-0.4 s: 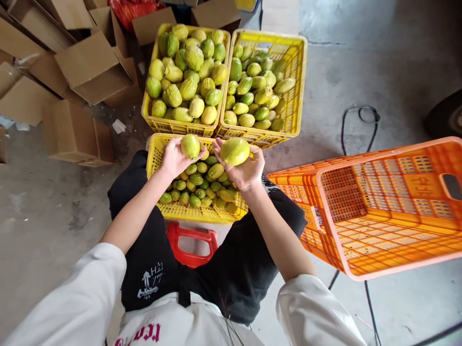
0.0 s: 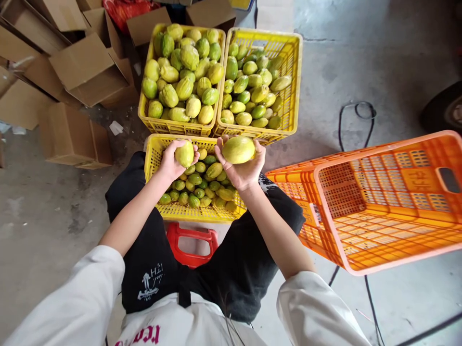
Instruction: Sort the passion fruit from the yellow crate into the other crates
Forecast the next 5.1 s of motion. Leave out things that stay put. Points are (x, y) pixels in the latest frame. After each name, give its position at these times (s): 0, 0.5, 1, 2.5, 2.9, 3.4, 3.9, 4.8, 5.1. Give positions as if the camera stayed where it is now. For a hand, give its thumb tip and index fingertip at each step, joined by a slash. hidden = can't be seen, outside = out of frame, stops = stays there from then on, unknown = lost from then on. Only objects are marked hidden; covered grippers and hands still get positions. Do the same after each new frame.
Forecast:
small yellow-green fruit: (185, 154) (194, 148) (184, 155) (190, 148) (189, 149) (190, 156) (191, 151) (189, 155) (192, 152)
large yellow-green fruit: (238, 150) (223, 146) (233, 156) (237, 153) (239, 156) (240, 152) (239, 150) (234, 147) (225, 145)
left hand: (184, 132)/(188, 139) (185, 130)/(196, 134) (189, 138)/(190, 141) (181, 129)/(191, 135) (181, 130)/(192, 134) (194, 138)/(197, 145) (181, 133)/(193, 138) (188, 133)/(194, 138) (184, 136)/(195, 137)
right hand: (256, 135)/(240, 138) (237, 139)/(229, 135) (242, 139)/(230, 140) (251, 138)/(239, 139) (252, 141)/(245, 140) (252, 133)/(237, 138) (250, 142)/(247, 136) (248, 137)/(237, 134) (241, 136)/(230, 137)

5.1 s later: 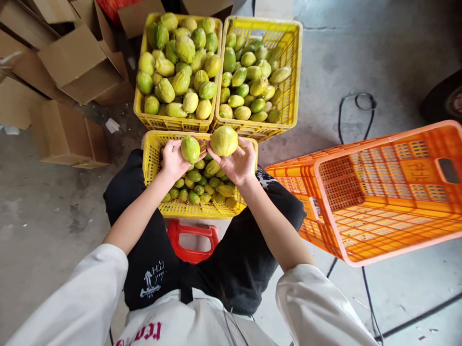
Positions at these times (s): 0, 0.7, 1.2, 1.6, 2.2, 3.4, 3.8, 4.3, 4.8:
small yellow-green fruit: (191, 149) (181, 147) (185, 148) (191, 145) (183, 154) (187, 157) (188, 154) (189, 144) (191, 147)
large yellow-green fruit: (224, 140) (226, 143) (227, 149) (225, 144) (229, 151) (227, 158) (227, 150) (228, 150) (223, 145)
left hand: (182, 132)/(193, 133) (177, 128)/(186, 130) (179, 128)/(187, 134) (182, 134)/(192, 130) (180, 130)/(189, 138) (187, 138)/(197, 143) (185, 135)/(197, 141) (182, 126)/(193, 130) (180, 130)/(195, 129)
right hand: (240, 131)/(229, 132) (240, 133)/(227, 132) (240, 132)/(228, 136) (243, 131)/(226, 130) (241, 131)/(222, 137) (235, 130)/(220, 140) (238, 132)/(225, 138) (238, 128)/(225, 136) (239, 130)/(224, 131)

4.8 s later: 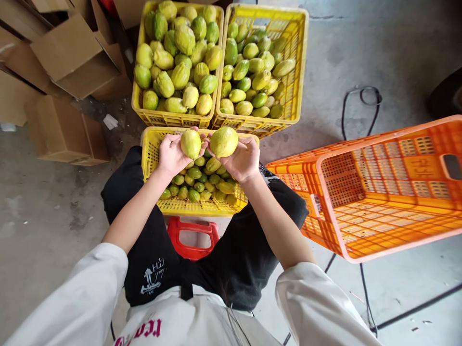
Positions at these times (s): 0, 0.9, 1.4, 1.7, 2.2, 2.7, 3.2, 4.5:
small yellow-green fruit: (191, 143) (187, 148) (194, 146) (193, 148) (189, 148) (193, 152) (187, 156) (192, 153)
left hand: (179, 126)/(195, 124) (188, 132)/(197, 129) (188, 131)/(202, 128) (197, 129)/(200, 136) (192, 130)/(195, 128) (190, 136)/(198, 139) (196, 140)/(190, 142) (194, 140)/(196, 143)
right hand: (241, 125)/(225, 126) (239, 127)/(227, 129) (236, 131)/(221, 130) (225, 135)/(220, 135) (230, 128)/(222, 132) (226, 133)/(219, 133) (225, 133)/(219, 135) (232, 135)/(228, 134)

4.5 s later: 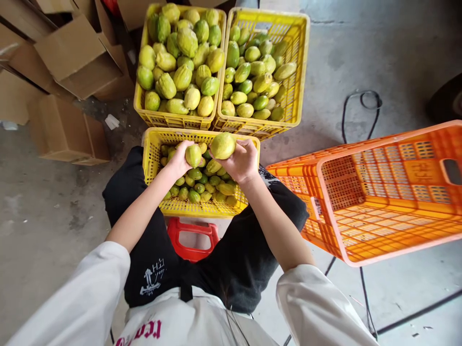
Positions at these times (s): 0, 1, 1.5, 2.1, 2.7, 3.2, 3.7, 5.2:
small yellow-green fruit: (193, 155) (198, 154) (193, 149) (196, 148) (187, 152) (188, 149) (185, 147) (191, 151)
large yellow-green fruit: (222, 146) (222, 137) (232, 145) (227, 141) (229, 147) (228, 147) (218, 153) (220, 151)
left hand: (195, 141)/(197, 145) (197, 142)/(202, 144) (207, 143)/(198, 143) (193, 141)/(199, 138) (198, 139)/(194, 141) (197, 141)/(190, 137) (184, 131)/(187, 134) (196, 139)/(196, 138)
right hand: (234, 137)/(229, 136) (235, 126)/(222, 126) (244, 131)/(236, 129) (239, 125)/(230, 125) (237, 133)/(233, 134) (233, 135)/(224, 131) (221, 136)/(214, 139) (224, 140)/(222, 140)

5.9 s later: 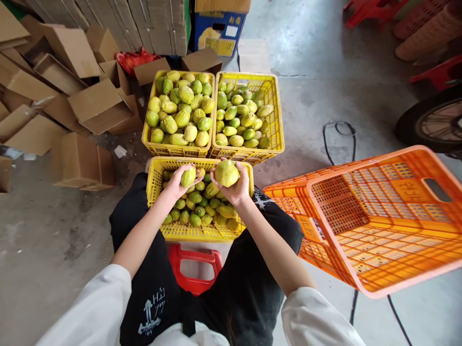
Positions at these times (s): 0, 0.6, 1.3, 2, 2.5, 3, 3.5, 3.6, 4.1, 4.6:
small yellow-green fruit: (188, 177) (191, 169) (184, 175) (182, 173) (184, 168) (186, 177) (191, 172) (188, 176) (180, 173) (181, 174)
large yellow-green fruit: (227, 173) (219, 169) (223, 173) (216, 181) (219, 172) (222, 177) (221, 173) (221, 175) (217, 180) (206, 140)
left hand: (192, 164)/(192, 166) (185, 158)/(188, 159) (182, 161)/(185, 163) (187, 160)/(184, 161) (177, 159)/(184, 157) (194, 163)/(192, 166) (191, 163)/(192, 165) (194, 165)/(191, 167) (176, 160)/(180, 165) (174, 165)/(176, 166)
right hand: (233, 158)/(224, 158) (229, 161)/(222, 159) (232, 160)/(229, 161) (214, 170)/(213, 171) (226, 165)/(219, 163) (221, 163)/(219, 167) (222, 162)/(221, 164) (222, 162)/(221, 164) (219, 170)/(218, 172) (208, 131)/(206, 133)

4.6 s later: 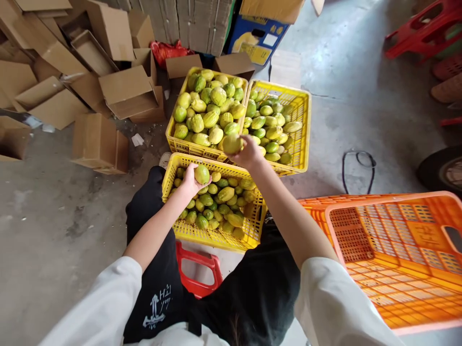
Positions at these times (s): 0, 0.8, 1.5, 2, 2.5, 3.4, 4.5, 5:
small yellow-green fruit: (202, 174) (207, 198) hidden hidden hidden hidden hidden hidden
large yellow-green fruit: (232, 144) (226, 119) stops
oval yellow fruit: (226, 194) (226, 194) (226, 194) (226, 194) (226, 194) (222, 209) (228, 206) (235, 217)
small green fruit: hidden hidden hidden hidden hidden hidden (191, 207) (208, 205)
left hand: (198, 163)/(199, 165) (212, 192)/(209, 192) (199, 221)/(192, 211) (200, 231)/(196, 215) (204, 223)/(197, 213) (194, 218)/(191, 210) (197, 201)/(193, 200) (213, 198)/(213, 202)
right hand: (239, 136)/(236, 137) (226, 224)/(223, 219) (223, 227)/(222, 221) (217, 226)/(223, 215) (230, 206)/(231, 190) (217, 213)/(222, 202) (234, 199)/(224, 203) (241, 206)/(231, 206)

